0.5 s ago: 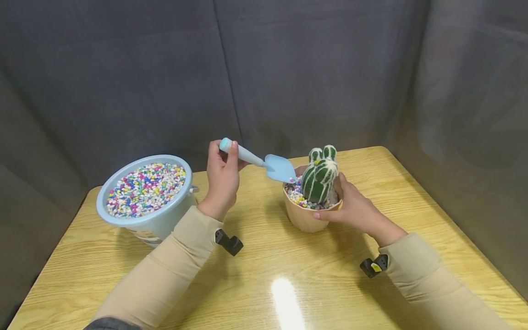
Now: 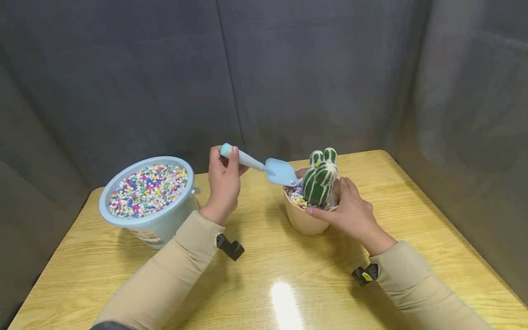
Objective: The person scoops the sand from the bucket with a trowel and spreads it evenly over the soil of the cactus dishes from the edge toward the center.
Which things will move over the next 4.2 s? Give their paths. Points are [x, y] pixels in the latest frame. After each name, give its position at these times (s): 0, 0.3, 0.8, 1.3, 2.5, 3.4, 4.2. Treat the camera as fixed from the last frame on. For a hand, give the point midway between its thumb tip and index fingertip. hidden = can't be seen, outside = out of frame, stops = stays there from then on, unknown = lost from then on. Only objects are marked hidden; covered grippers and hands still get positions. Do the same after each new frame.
light blue plastic trowel: [264, 168] [265, 168] [264, 167] [264, 167] [270, 164] [229, 161] [117, 176]
left hand: [239, 150] [238, 150] [238, 149] [238, 149] [252, 152] [193, 150] [65, 173]

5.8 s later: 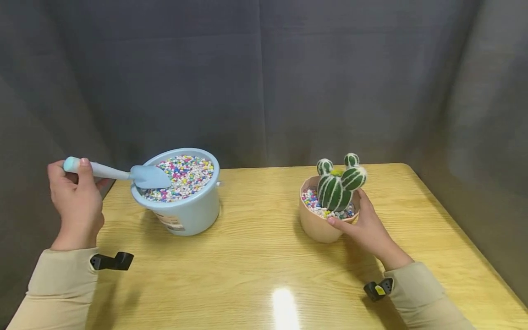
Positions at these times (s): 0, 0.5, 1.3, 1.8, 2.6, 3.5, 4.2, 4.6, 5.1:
light blue plastic trowel: [126, 175] [134, 176] [144, 178] [147, 181] [150, 178] [159, 173] [204, 166] [222, 167] [238, 169]
left hand: [96, 159] [107, 160] [122, 167] [124, 172] [114, 175] [121, 169] [165, 158] [185, 157] [203, 158]

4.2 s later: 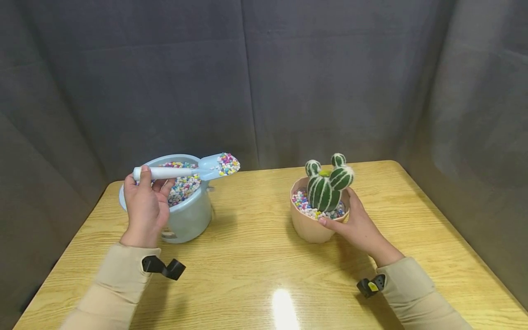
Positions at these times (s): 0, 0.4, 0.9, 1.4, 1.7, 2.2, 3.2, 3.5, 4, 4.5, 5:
light blue plastic trowel: [193, 171] [211, 171] [228, 173] [241, 174] [250, 177] [257, 180] [263, 181] stops
left hand: [153, 165] [173, 163] [191, 163] [208, 163] [218, 162] [227, 165] [234, 165] [235, 164] [238, 162] stops

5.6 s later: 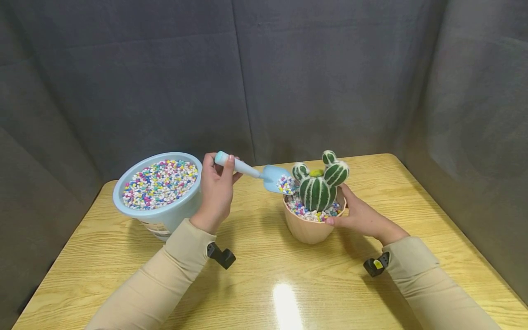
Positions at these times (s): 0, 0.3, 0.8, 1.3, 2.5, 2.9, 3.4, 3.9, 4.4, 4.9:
light blue plastic trowel: [260, 175] [260, 175] [261, 175] [261, 175] [262, 176] [262, 175] [264, 173] [266, 171] [268, 169] [270, 169]
left hand: [234, 158] [235, 158] [238, 158] [237, 158] [238, 160] [240, 160] [243, 160] [246, 159] [250, 159] [254, 159]

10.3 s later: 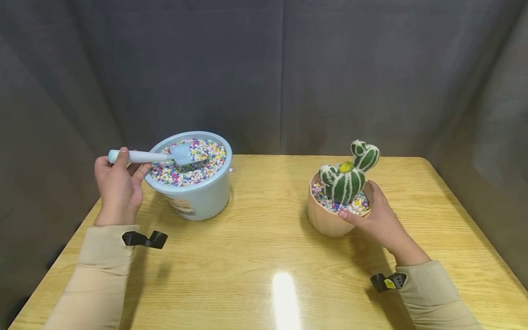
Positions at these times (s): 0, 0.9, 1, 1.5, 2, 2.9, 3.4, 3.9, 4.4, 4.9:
light blue plastic trowel: [165, 158] [155, 148] [159, 147] [199, 149] [238, 153] [272, 165] [278, 168] stops
left hand: [131, 150] [116, 150] [120, 148] [160, 144] [201, 142] [241, 147] [249, 150] [250, 150] stops

